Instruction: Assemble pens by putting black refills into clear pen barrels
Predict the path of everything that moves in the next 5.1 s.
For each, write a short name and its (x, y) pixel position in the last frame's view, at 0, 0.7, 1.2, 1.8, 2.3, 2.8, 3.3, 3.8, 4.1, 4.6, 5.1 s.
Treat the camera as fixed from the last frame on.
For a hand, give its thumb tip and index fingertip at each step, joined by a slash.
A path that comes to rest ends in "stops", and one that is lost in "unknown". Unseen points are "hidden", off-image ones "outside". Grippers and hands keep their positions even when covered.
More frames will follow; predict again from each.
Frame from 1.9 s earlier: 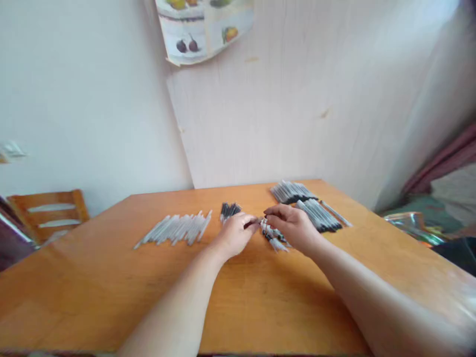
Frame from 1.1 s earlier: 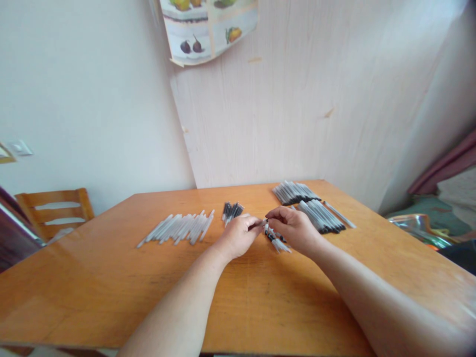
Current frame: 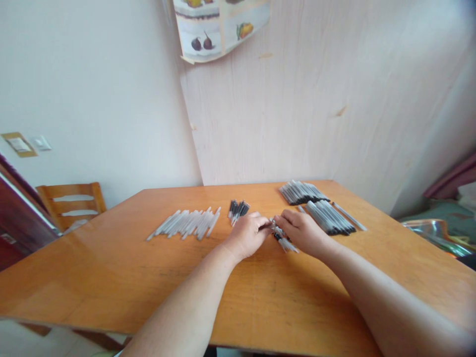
clear pen with black refill: (265, 226) (266, 225) (265, 223) (273, 222) (298, 208) (299, 208) (298, 209) (289, 215) (289, 215) (287, 218) (271, 210)
left hand: (274, 230)/(274, 231) (273, 230)/(272, 231) (272, 226)/(273, 232) (276, 225)/(272, 233) (283, 234)/(282, 226) (289, 241)/(295, 240) (278, 228)/(280, 226) (278, 228)/(281, 228) (278, 229)/(283, 229) (278, 230)/(281, 230) (257, 204)/(255, 207)
right hand: (277, 219)/(284, 230) (277, 217)/(285, 230) (281, 214)/(287, 227) (285, 207)/(291, 222) (317, 189)/(315, 201) (320, 188)/(318, 200) (320, 189)/(318, 202) (308, 194)/(306, 204) (308, 195)/(307, 205) (306, 197)/(305, 206) (290, 206)/(291, 217)

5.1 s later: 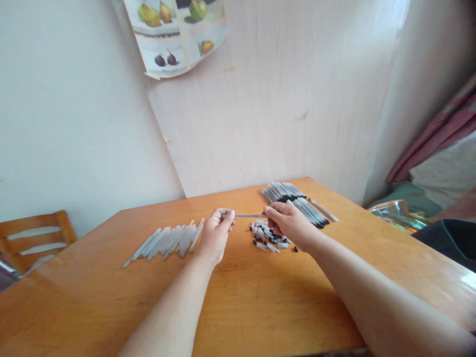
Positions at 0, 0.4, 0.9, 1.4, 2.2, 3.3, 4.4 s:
clear pen with black refill: (248, 216) (239, 225) (241, 226) (264, 214) hidden hidden hidden
left hand: (234, 213)/(234, 216) (230, 210)/(236, 219) (231, 210)/(237, 220) (234, 213)/(233, 216) (207, 213)/(206, 214) (201, 227)/(197, 230) (203, 226)/(203, 225)
right hand: (265, 211)/(268, 221) (249, 232)/(246, 237) (248, 231)/(246, 236) (272, 216)/(273, 222) (295, 213)/(296, 214) (279, 209)/(286, 216) (275, 210)/(279, 217)

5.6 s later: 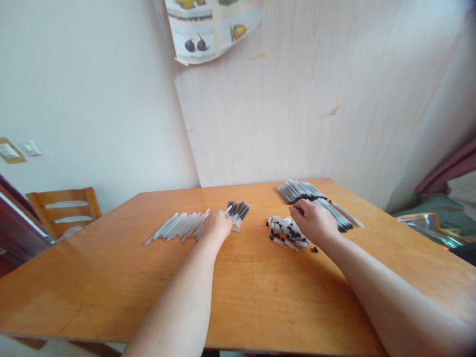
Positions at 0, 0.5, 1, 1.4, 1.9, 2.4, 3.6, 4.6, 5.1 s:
clear pen barrel: hidden (257, 217) (248, 223) (255, 216) (263, 221) (264, 227) (256, 218) (259, 223) (259, 225)
black pen refill: hidden hidden (292, 206) (303, 200) (301, 198) (292, 207) hidden hidden hidden
left hand: (228, 218)/(224, 221) (274, 221)/(273, 226) (253, 205)/(253, 199) (263, 219)/(263, 226) (264, 230)/(258, 236) (266, 232)/(258, 238) (260, 225)/(252, 231) (257, 228)/(251, 232) (258, 231)/(250, 235)
right hand: (294, 209)/(295, 216) (277, 219)/(273, 220) (294, 197)/(288, 206) (307, 191)/(301, 198) (308, 190)/(300, 197) (297, 195)/(291, 204) (273, 237)/(274, 237) (281, 214)/(277, 217) (282, 220)/(277, 222)

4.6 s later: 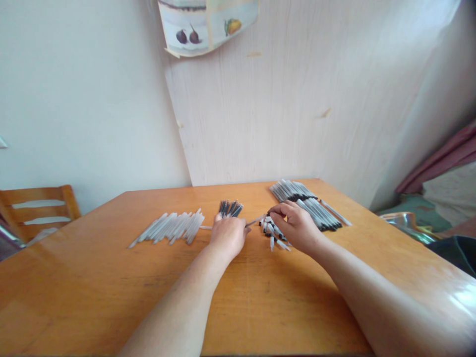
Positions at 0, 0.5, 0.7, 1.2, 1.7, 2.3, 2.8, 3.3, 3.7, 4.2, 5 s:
clear pen barrel: (251, 223) (251, 225) (252, 226) (256, 226) (256, 226) (257, 226) (257, 225) (264, 221) (269, 219) (280, 209) (287, 207)
left hand: (250, 229)/(243, 233) (250, 231)/(242, 235) (251, 232)/(243, 236) (255, 230)/(246, 235) (255, 232)/(246, 235) (257, 231)/(248, 236) (258, 232)/(247, 236) (263, 229)/(258, 232) (265, 225)/(262, 233) (257, 217)/(257, 218) (260, 226)/(260, 222)
right hand: (273, 214)/(269, 217) (274, 220)/(270, 222) (274, 221)/(271, 224) (271, 216)/(277, 226) (272, 215)/(279, 226) (274, 212)/(281, 225) (272, 215)/(280, 226) (280, 205)/(287, 219) (283, 202)/(288, 217) (298, 192)/(297, 204) (305, 188)/(304, 201)

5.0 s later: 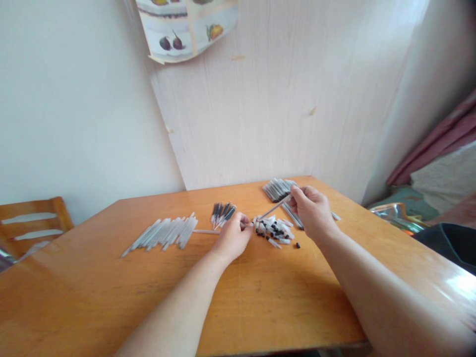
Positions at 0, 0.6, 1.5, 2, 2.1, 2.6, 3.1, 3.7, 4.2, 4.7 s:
clear pen barrel: (276, 206) (255, 210) (244, 221) (243, 217) (246, 216) (299, 203) hidden hidden hidden hidden
clear pen barrel: (210, 232) (210, 232) (210, 232) (210, 232) (210, 232) (210, 232) (210, 232) (201, 236) (186, 227) (157, 222)
left hand: (252, 227)/(252, 223) (234, 215)/(233, 216) (238, 214)/(238, 215) (239, 211)/(239, 212) (237, 210)/(238, 209) (235, 212)/(235, 212) (219, 206)/(218, 206) (221, 235)/(218, 231) (215, 207)/(212, 211) (193, 202)/(193, 204)
right hand: (292, 187)/(292, 199) (272, 201)/(274, 206) (255, 228)/(256, 234) (255, 222)/(255, 231) (259, 220)/(258, 228) (300, 205)/(303, 207) (300, 210)/(301, 209) (283, 205)/(287, 211) (275, 210)/(276, 214) (237, 223)/(235, 220)

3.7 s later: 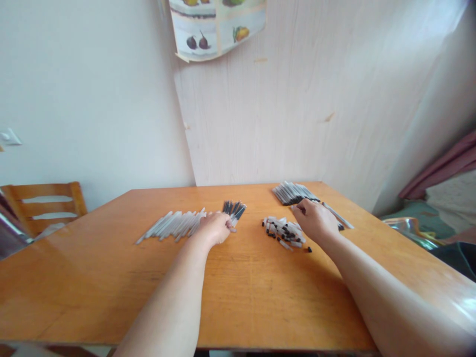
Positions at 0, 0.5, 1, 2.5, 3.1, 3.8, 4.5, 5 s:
clear pen barrel: (222, 228) (213, 218) (183, 210) (186, 209) (211, 215) (215, 216) stops
black pen refill: hidden hidden hidden (250, 201) (261, 193) (255, 197) hidden hidden
left hand: (232, 232)/(229, 227) (228, 204)/(225, 207) (207, 196)/(206, 198) (219, 198)/(220, 201) (238, 208)/(241, 209) (243, 212)/(244, 214) stops
right hand: (296, 208)/(299, 214) (288, 211)/(289, 215) (249, 221)/(246, 219) (248, 205)/(250, 203) (259, 194)/(263, 198) (256, 197)/(258, 200) (269, 212)/(268, 214) (267, 224)/(266, 220)

